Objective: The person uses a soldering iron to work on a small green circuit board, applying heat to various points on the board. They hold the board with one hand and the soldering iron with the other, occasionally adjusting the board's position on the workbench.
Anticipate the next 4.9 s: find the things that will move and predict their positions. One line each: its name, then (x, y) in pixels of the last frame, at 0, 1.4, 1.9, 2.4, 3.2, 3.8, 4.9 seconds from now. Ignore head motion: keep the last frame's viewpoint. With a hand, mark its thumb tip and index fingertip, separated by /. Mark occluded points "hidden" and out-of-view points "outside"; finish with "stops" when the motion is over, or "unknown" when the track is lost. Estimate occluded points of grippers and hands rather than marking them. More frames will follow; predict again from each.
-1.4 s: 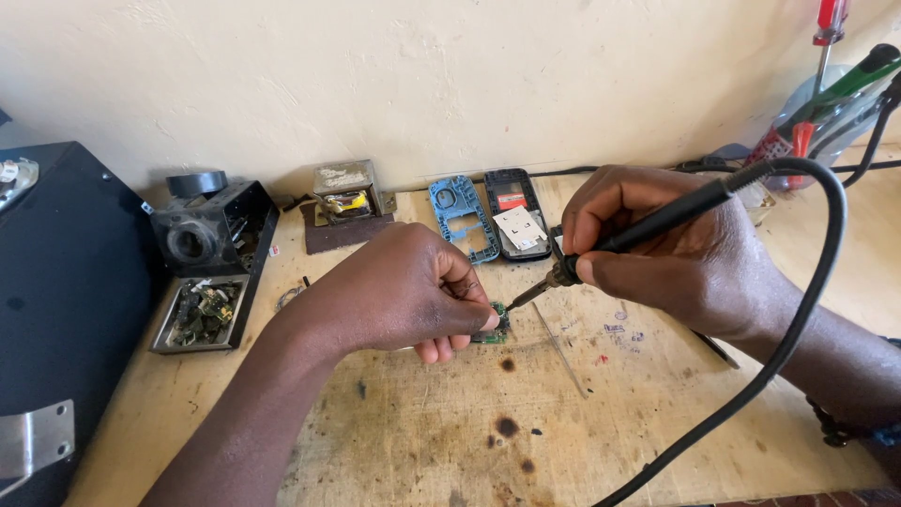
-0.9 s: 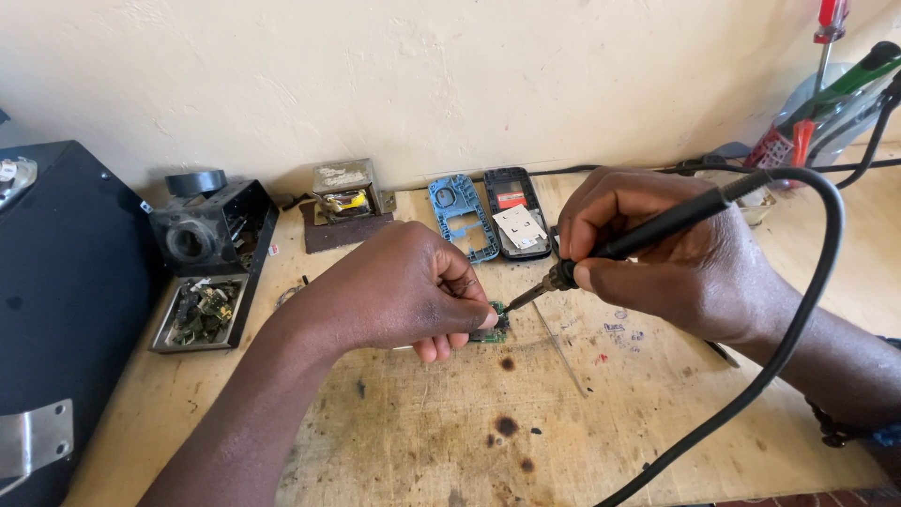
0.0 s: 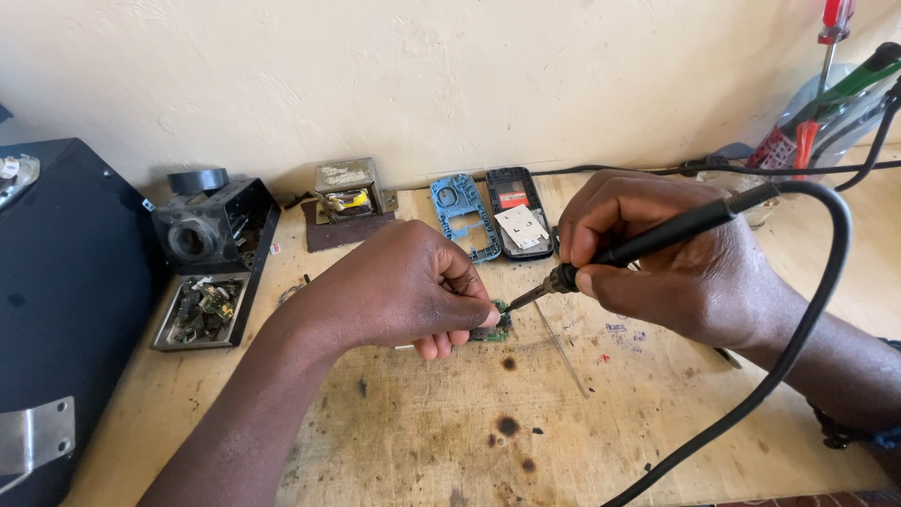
black soldering iron: (629, 249) (633, 257) (635, 256) (639, 259) (642, 272) (641, 272) (649, 266)
left hand: (499, 318)/(481, 335) (480, 295)/(476, 313) (495, 311)/(495, 279) (494, 343)/(492, 302) stops
right hand: (572, 274)/(578, 268) (585, 283)/(590, 281) (598, 281)/(594, 277) (602, 293)/(598, 283) (597, 300)/(593, 298) (595, 297)/(594, 298) (605, 296)/(601, 292)

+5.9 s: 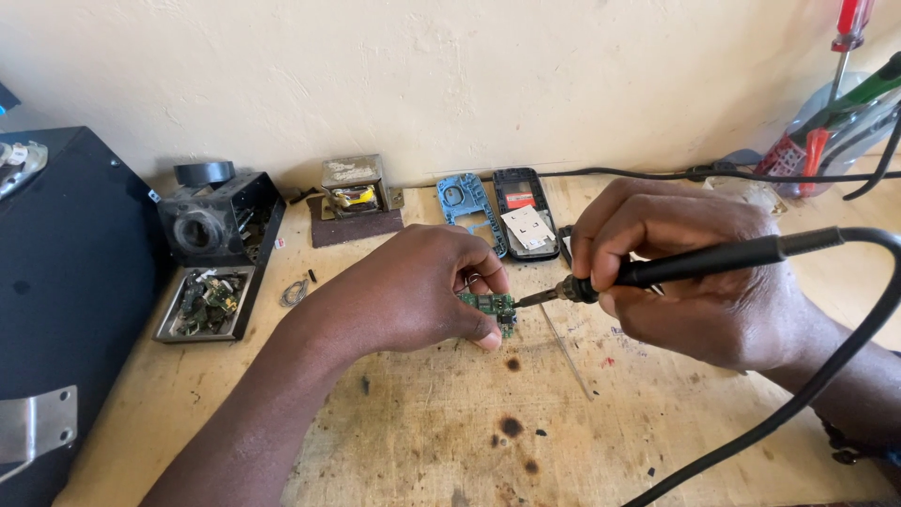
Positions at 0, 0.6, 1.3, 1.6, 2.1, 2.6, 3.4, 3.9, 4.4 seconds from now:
black soldering iron: (657, 270) (659, 270) (658, 272) (655, 275) (658, 273) (660, 272) (634, 226) (655, 229) (655, 251)
small green circuit board: (486, 310) (486, 311) (486, 311) (486, 311) (486, 311) (486, 311) (487, 311) (489, 330) (489, 330)
left hand: (496, 342)/(498, 300) (498, 341)/(499, 300) (495, 342)/(499, 303) (495, 341)/(499, 301) (495, 341)/(499, 302) (494, 342)/(498, 303) (499, 344)/(503, 302) (486, 265)/(481, 284) (482, 309)/(467, 319)
right hand: (609, 296)/(604, 295) (604, 297)/(605, 294) (612, 298)/(607, 298) (609, 298)/(602, 299) (607, 298)/(607, 296) (614, 296)/(609, 299) (591, 242)/(587, 232) (607, 248)/(600, 239) (606, 269)/(612, 268)

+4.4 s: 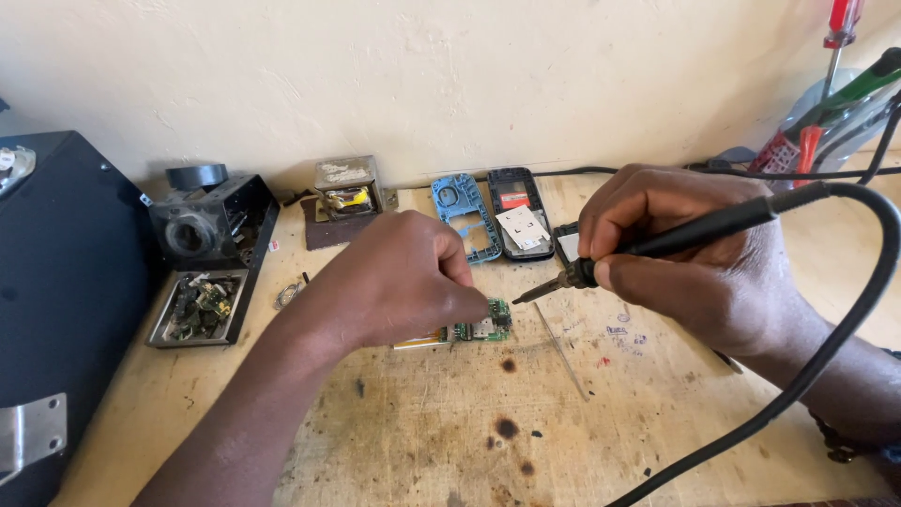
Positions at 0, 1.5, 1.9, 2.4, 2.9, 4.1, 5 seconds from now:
black soldering iron: (649, 249) (636, 263) (635, 266) stops
left hand: (478, 310)/(462, 320) (496, 325)/(438, 319) (496, 325)/(441, 321) (499, 325)/(451, 326) (495, 324)/(438, 316) (497, 325)/(436, 316) (504, 314)/(462, 319)
right hand: (601, 268)/(606, 267) (585, 283)/(594, 282) (586, 283)/(597, 282) (583, 285)/(594, 284) (588, 284)/(598, 284) (584, 290)/(591, 291) (591, 290)/(592, 289)

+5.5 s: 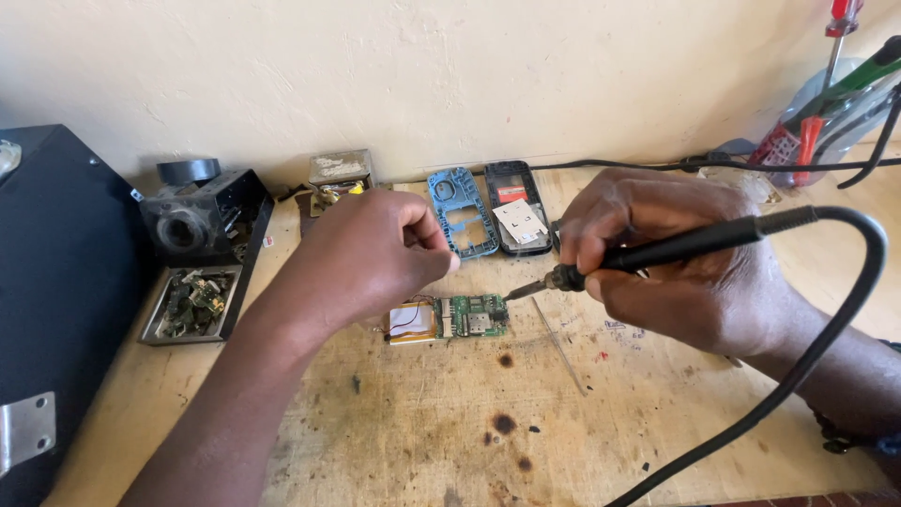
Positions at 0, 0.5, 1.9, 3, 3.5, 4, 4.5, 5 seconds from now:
black soldering iron: (638, 256) (624, 174) (641, 243) (640, 260) stops
left hand: (445, 256)/(443, 277) (458, 269)/(456, 264) (494, 347)/(477, 303) stops
right hand: (586, 275)/(593, 275) (617, 176)/(613, 167) (570, 265)/(605, 251) (570, 284)/(604, 275) (570, 281)/(609, 275) (568, 288)/(602, 285) stops

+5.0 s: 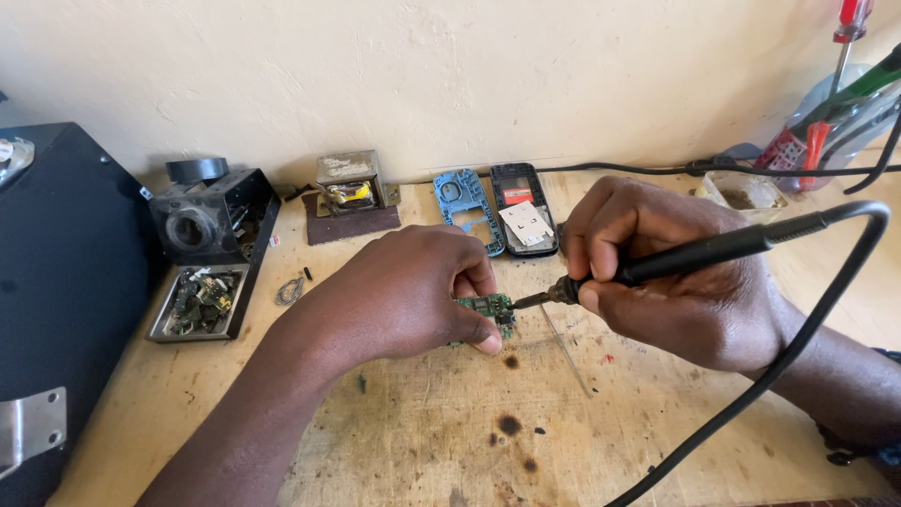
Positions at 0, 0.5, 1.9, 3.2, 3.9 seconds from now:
black soldering iron: (649, 266) (648, 267) (657, 233) (436, 145) (631, 170)
left hand: (498, 348)/(481, 304) (498, 348)/(481, 304) (500, 338)/(481, 319) (330, 208)/(353, 219) (403, 230)/(440, 254)
right hand: (574, 290)/(611, 285) (575, 291)/(613, 285) (593, 253)/(623, 239) (414, 161)/(419, 151) (604, 190)/(611, 177)

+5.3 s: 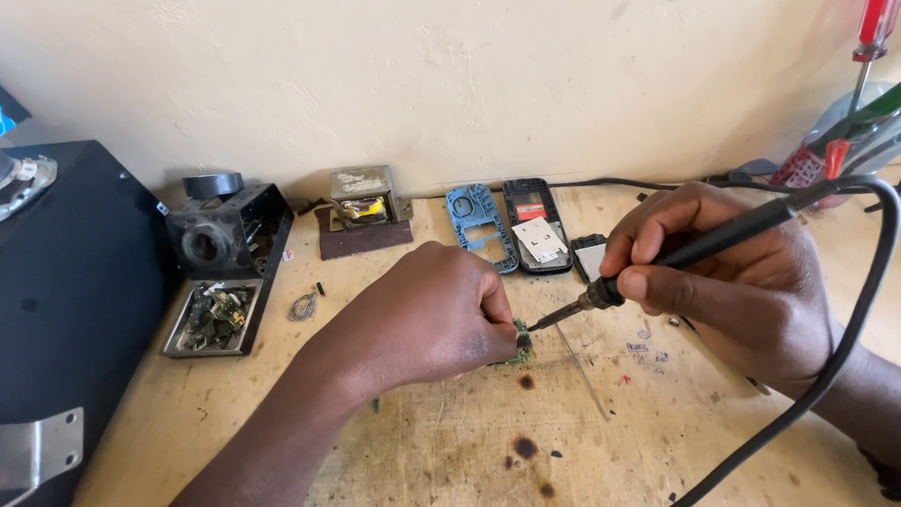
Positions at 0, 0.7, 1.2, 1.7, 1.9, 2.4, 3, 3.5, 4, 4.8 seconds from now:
black soldering iron: (666, 263) (659, 264) (655, 266) (657, 269) (656, 267) (655, 270) (651, 275) (651, 278) (660, 272) (669, 249)
small green circuit board: (512, 346) (513, 338) (512, 339) (511, 339) (508, 340) (508, 342) (494, 341) (494, 341) (494, 341) (495, 332)
left hand: (493, 343)/(494, 367) (497, 347)/(492, 368) (490, 346)/(482, 373) (496, 344)/(488, 366) (498, 340)/(493, 362) (493, 336)/(490, 363) (493, 317)/(497, 346) (491, 305)/(494, 332) (426, 271)/(435, 288) (508, 364)/(488, 322)
right hand: (626, 280)/(643, 266) (619, 284)/(636, 266) (616, 285)/(633, 268) (616, 288)/(635, 273) (618, 286)/(636, 271) (616, 292)/(635, 273) (615, 295)/(628, 278) (614, 302)/(628, 284) (623, 295)/(638, 276) (626, 274)/(662, 237)

